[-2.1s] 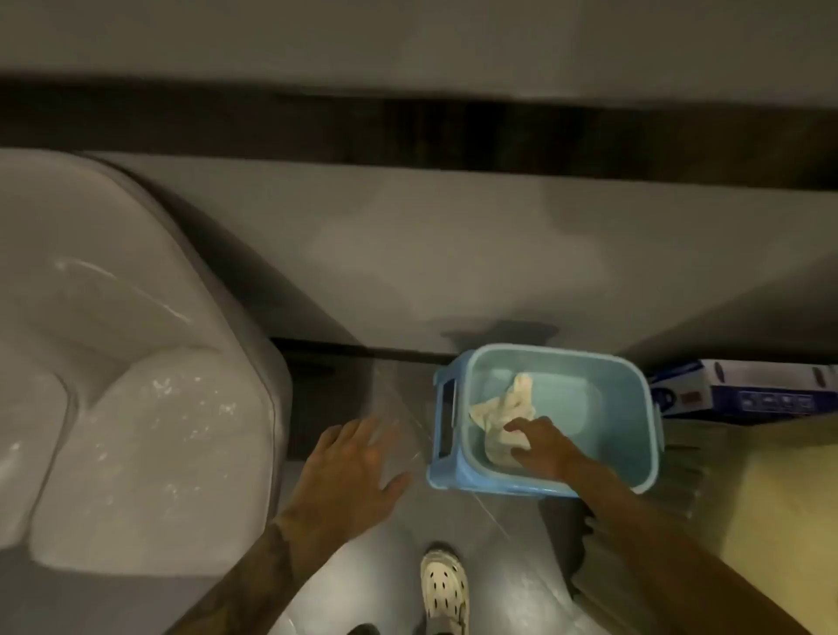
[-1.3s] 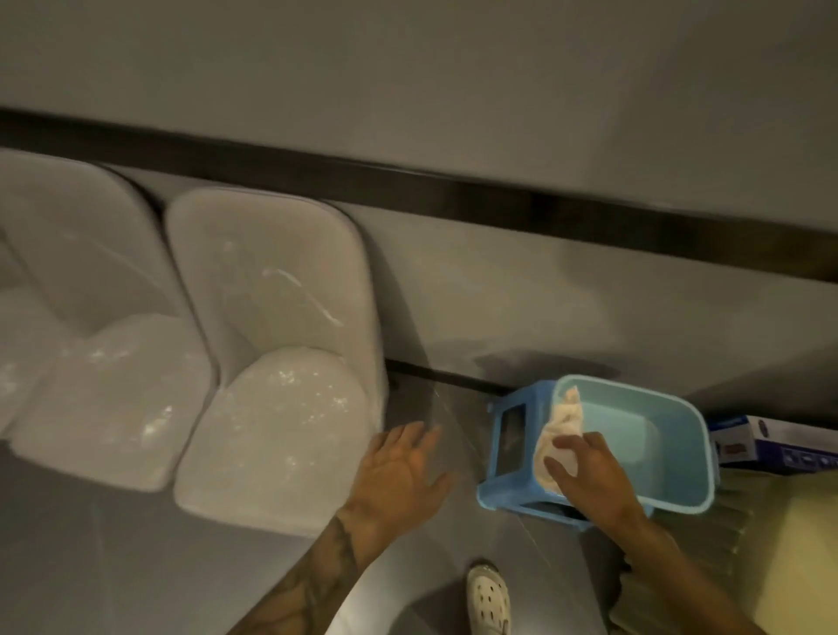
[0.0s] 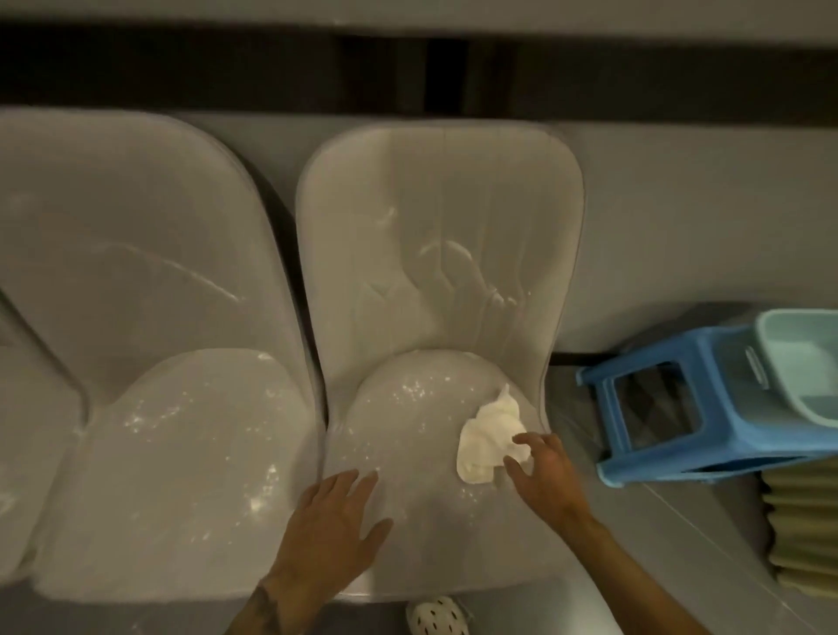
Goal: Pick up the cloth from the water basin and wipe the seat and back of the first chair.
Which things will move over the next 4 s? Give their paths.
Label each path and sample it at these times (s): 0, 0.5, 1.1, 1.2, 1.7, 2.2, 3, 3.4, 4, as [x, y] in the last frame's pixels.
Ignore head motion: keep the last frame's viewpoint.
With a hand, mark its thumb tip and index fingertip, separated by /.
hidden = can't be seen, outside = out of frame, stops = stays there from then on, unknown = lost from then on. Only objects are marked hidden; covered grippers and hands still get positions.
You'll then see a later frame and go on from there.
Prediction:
white cloth: [492, 437] [482, 434] [493, 417] [484, 427] [471, 436] [479, 415] [468, 422] [467, 422] [466, 415]
left hand: [393, 508]/[378, 457] [368, 463]/[352, 444] [364, 455]/[360, 431] stops
right hand: [505, 461]/[512, 442] [464, 441]/[480, 417] [490, 403]/[500, 399] [474, 411]/[487, 408] [461, 426]/[477, 416] [468, 407]/[491, 399] [458, 414]/[474, 403] [438, 432]/[472, 401] [452, 403]/[465, 398]

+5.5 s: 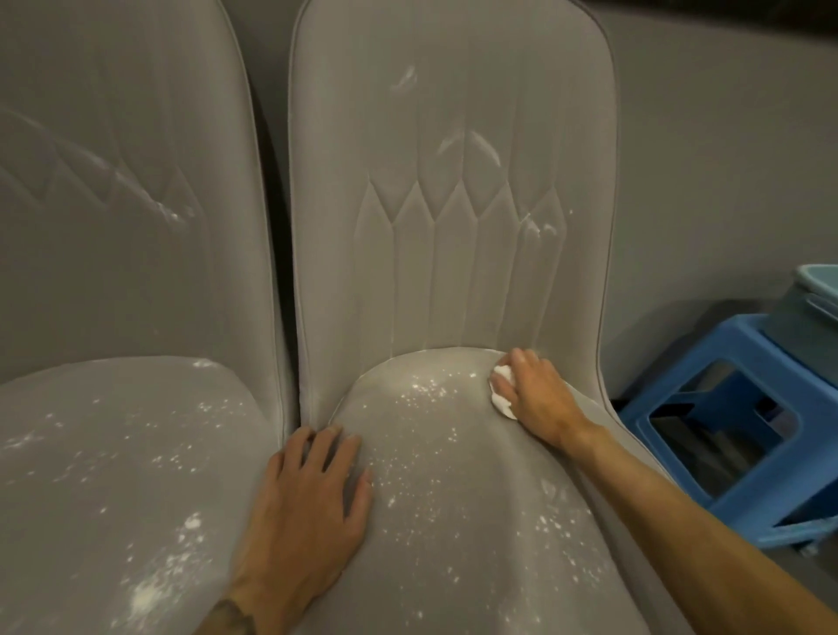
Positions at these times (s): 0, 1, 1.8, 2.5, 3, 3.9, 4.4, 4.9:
white cloth: [508, 389] [470, 382] [439, 373] [385, 410] [388, 400] [345, 463] [389, 456] [427, 452]
left hand: [361, 477]/[351, 450] [361, 475]/[354, 453] [299, 471]/[284, 438] [295, 475]/[282, 441] [288, 478]/[282, 432] [284, 485]/[275, 456] [285, 481]/[276, 447] [286, 481]/[279, 441]
right hand: [495, 373]/[505, 372] [445, 367]/[455, 365] [416, 361]/[430, 356] [370, 403]/[379, 398] [373, 387]/[385, 383] [316, 460]/[330, 454] [369, 445]/[380, 443] [409, 444]/[417, 437]

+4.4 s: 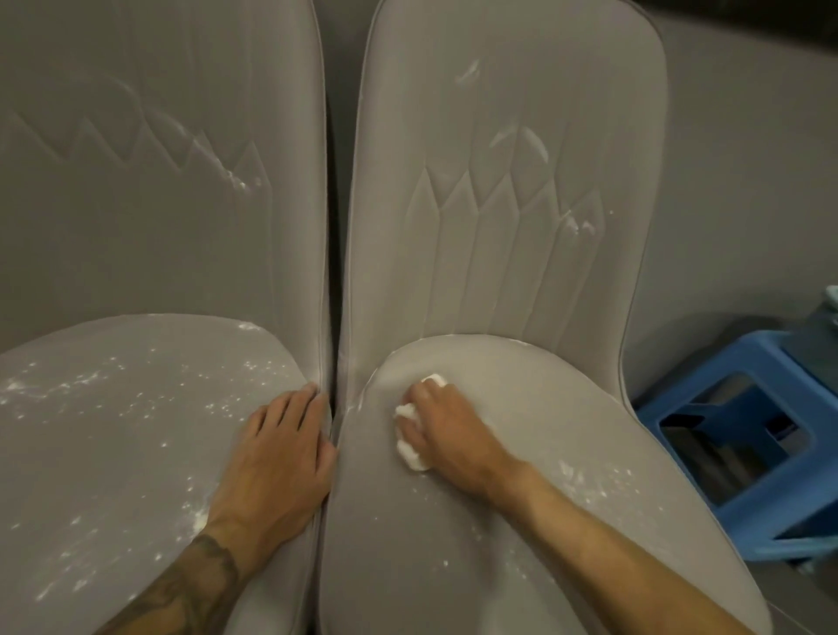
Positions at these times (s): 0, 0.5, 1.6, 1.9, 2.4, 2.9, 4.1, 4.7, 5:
white cloth: [420, 424] [455, 425] [456, 400] [408, 437] [378, 428] [381, 470] [466, 462] [472, 494] [508, 474]
right hand: [404, 412]/[412, 412] [440, 415]/[446, 410] [442, 381]/[452, 380] [388, 431]/[394, 422] [351, 411]/[363, 403] [350, 456]/[361, 451] [446, 436]/[454, 434] [450, 487]/[455, 474] [477, 476]/[483, 472]

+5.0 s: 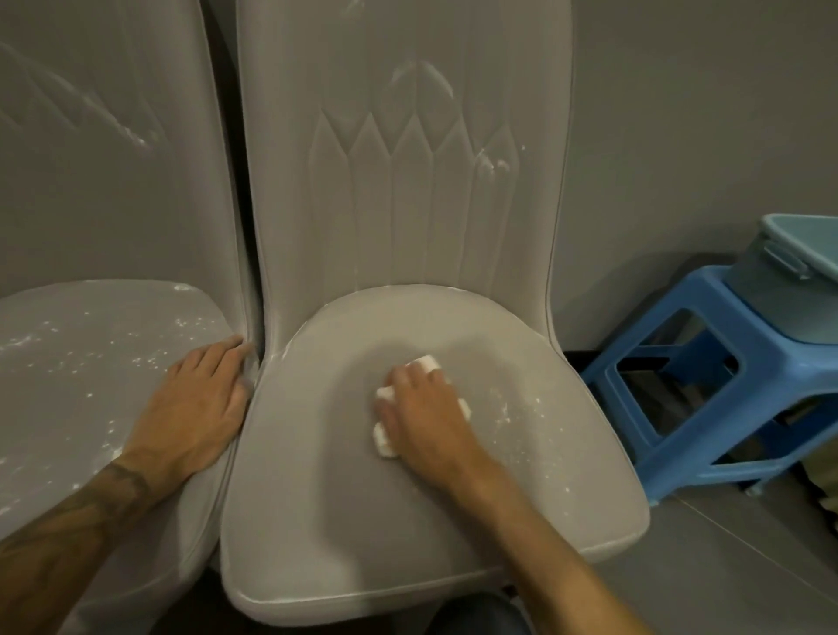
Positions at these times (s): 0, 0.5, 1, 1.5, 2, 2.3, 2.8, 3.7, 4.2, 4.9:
white cloth: [414, 406] [421, 419] [459, 405] [526, 372] [521, 402] [543, 395] [503, 431] [557, 429] [568, 450] [541, 454]
right hand: [384, 409]/[390, 405] [396, 418]/[402, 408] [442, 403]/[445, 391] [513, 355]/[520, 356] [501, 393]/[506, 393] [528, 376]/[532, 374] [484, 425]/[489, 420] [537, 414]/[541, 413] [552, 434]/[556, 430] [522, 440]/[525, 434]

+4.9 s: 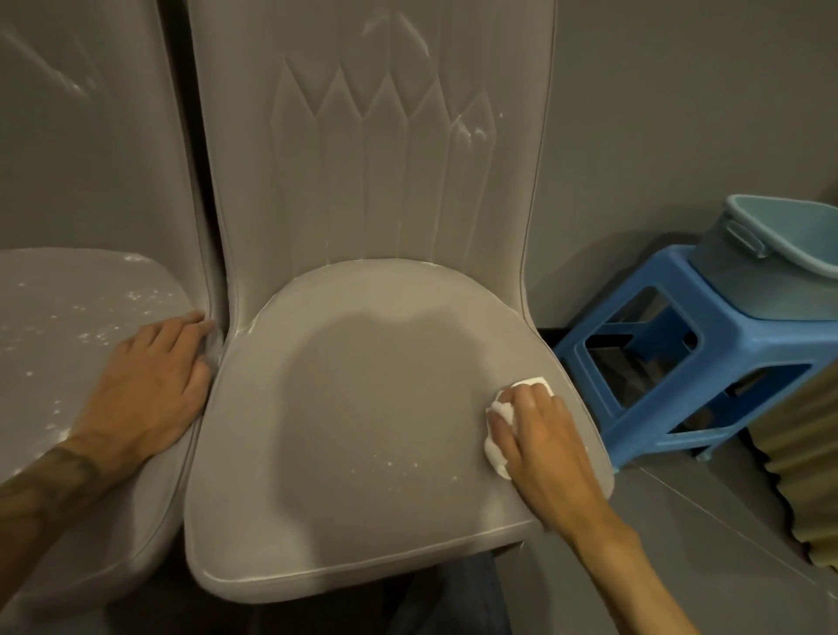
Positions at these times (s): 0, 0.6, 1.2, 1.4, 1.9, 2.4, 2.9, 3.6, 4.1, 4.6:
white cloth: [512, 426] [444, 469] [415, 422] [383, 448] [390, 419] [351, 420] [279, 454] [240, 351] [233, 373] [217, 437]
left hand: [207, 358]/[206, 333] [204, 361]/[206, 334] [202, 362]/[204, 335] [203, 359]/[205, 333] [203, 360]/[207, 333] [199, 361]/[205, 331] [196, 359]/[205, 330] [194, 353]/[204, 322] [172, 395]/[187, 352] [179, 379]/[186, 361]
right hand: [494, 412]/[497, 407] [421, 469]/[424, 459] [388, 407]/[391, 403] [353, 445]/[358, 438] [366, 403]/[370, 396] [318, 409]/[325, 403] [236, 451]/[247, 440] [222, 333]/[233, 330] [200, 361]/[214, 349] [172, 427]/[184, 410]

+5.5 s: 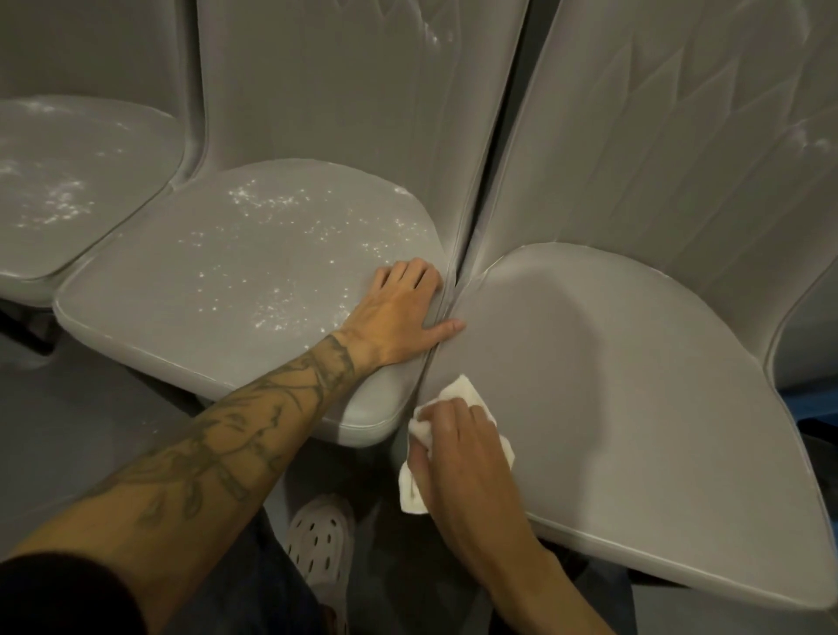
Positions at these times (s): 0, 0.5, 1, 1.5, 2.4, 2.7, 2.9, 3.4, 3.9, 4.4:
white cloth: [449, 437] [445, 445] [451, 463] [478, 481] [640, 532] [799, 584] [819, 568] [797, 446] [770, 409] [749, 357]
right hand: [405, 478]/[422, 429] [394, 457]/[418, 433] [401, 482]/[419, 460] [436, 486]/[440, 473] [586, 527]/[602, 515] [779, 568]/[796, 562] [794, 531]/[797, 545] [810, 430]/[807, 445] [765, 392]/[775, 390] [740, 333]/[718, 349]

